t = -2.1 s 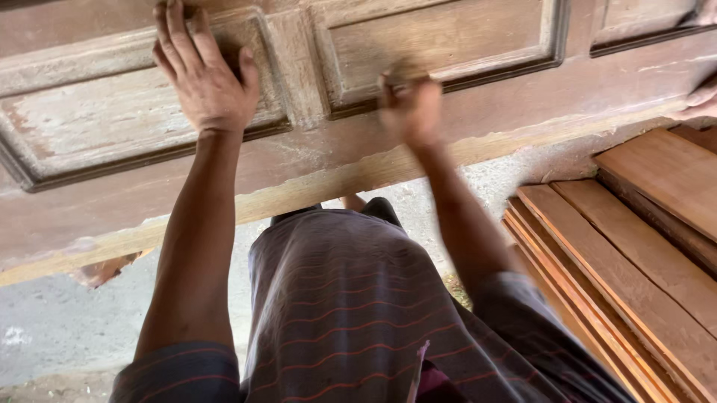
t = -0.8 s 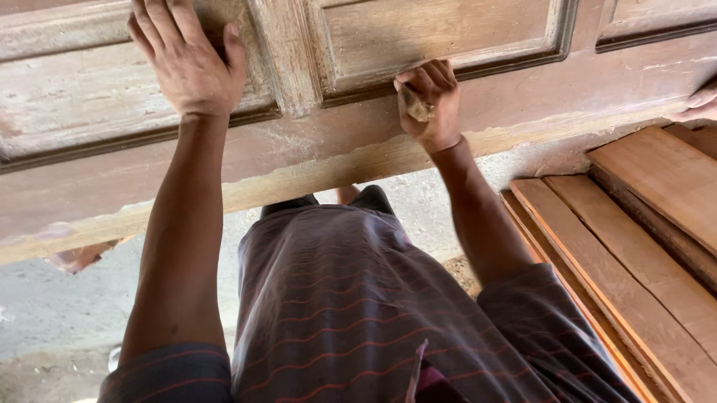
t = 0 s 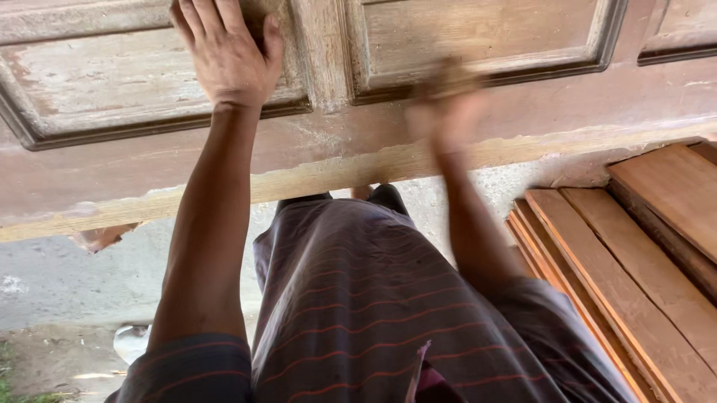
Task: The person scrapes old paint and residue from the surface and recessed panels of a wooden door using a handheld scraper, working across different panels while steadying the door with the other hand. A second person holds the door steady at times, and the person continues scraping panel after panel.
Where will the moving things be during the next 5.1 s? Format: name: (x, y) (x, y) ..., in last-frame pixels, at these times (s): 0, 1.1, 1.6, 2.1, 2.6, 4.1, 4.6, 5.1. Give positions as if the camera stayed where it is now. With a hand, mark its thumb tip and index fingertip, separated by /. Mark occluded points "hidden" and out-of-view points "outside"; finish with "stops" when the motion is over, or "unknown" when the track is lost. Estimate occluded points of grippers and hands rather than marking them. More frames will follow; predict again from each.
handheld paint scraper: (450, 81) (514, 67) (567, 62) (597, 58) (565, 60) (649, 70) (659, 73) (603, 71)
right hand: (452, 63)/(450, 60) (507, 50)/(493, 51) (519, 49)/(510, 52) (555, 43)/(547, 47) (533, 46)/(527, 48) (647, 53)/(654, 50) (667, 49)/(631, 64) (605, 45)/(578, 66)

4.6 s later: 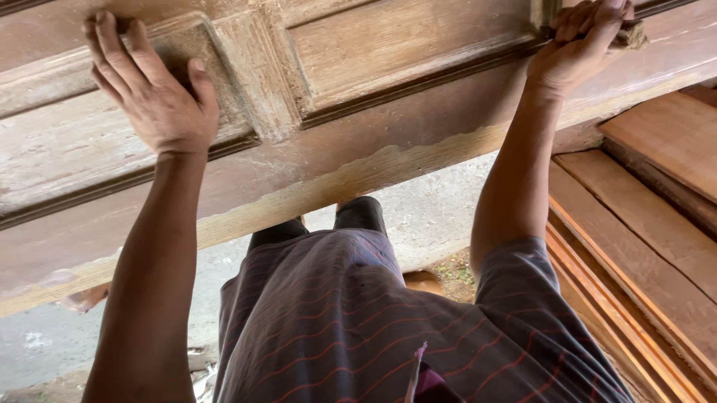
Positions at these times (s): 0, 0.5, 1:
handheld paint scraper: (611, 36) (552, 45) (394, 212)
left hand: (182, 60)/(134, 25) (205, 55)/(135, 9) (155, 63)/(151, 52)
right hand: (613, 11)/(582, 31) (548, 17)/(526, 43) (370, 188)/(386, 205)

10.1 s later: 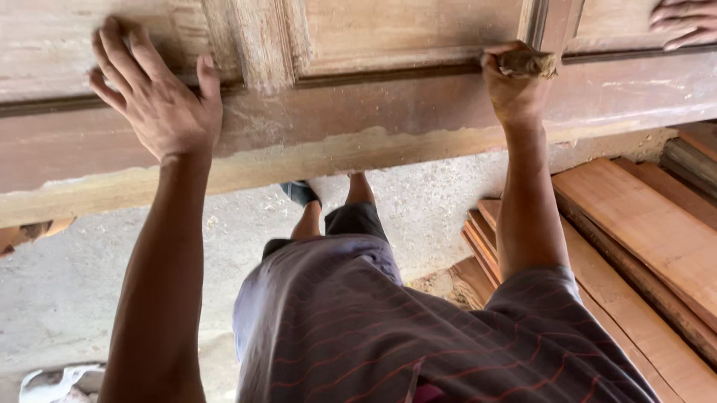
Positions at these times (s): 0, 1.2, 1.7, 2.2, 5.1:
handheld paint scraper: (524, 64) (392, 63) (403, 52) (498, 47) (394, 62)
left hand: (199, 50)/(128, 18) (209, 50)/(133, 20) (212, 49)/(140, 21) (218, 50)/(145, 20) (218, 50)/(160, 27)
right hand: (493, 49)/(493, 50) (405, 55)/(403, 50) (402, 52)/(397, 45) (461, 33)/(455, 34) (373, 60)/(381, 50)

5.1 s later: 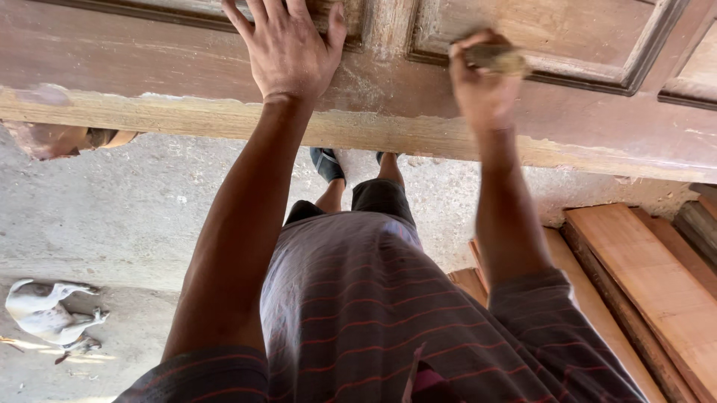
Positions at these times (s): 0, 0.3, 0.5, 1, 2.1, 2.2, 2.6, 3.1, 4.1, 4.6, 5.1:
handheld paint scraper: (495, 59) (523, 64) (530, 52) (568, 59) (504, 75) (531, 65) (502, 57) (637, 91) (666, 99) (628, 118) (596, 133)
left hand: (334, 5)/outside (332, 3)/outside (330, 2)/outside (329, 3)/outside (328, 4)/outside (328, 2)/outside (325, 0)/outside (323, 2)/outside outside outside outside
right hand: (473, 53)/(487, 45) (541, 50)/(535, 47) (544, 49)/(535, 46) (546, 48)/(534, 47) (491, 59)/(503, 54) (530, 60)/(533, 51) (536, 47)/(523, 48) (599, 66)/(612, 68) (684, 78)/(647, 87) unknown

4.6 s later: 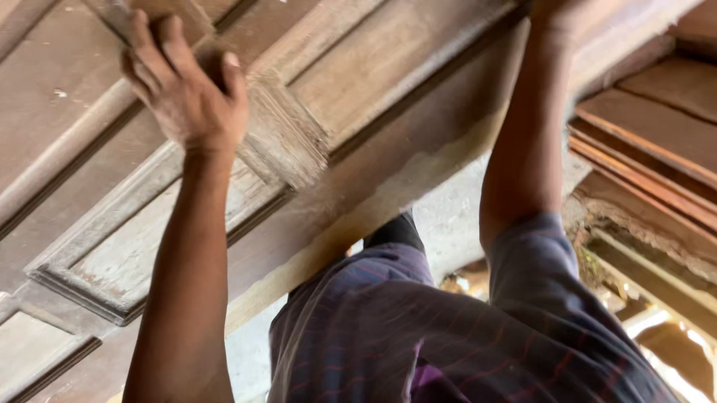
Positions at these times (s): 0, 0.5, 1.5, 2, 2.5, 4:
handheld paint scraper: outside (567, 16) (549, 14) (541, 13) outside outside

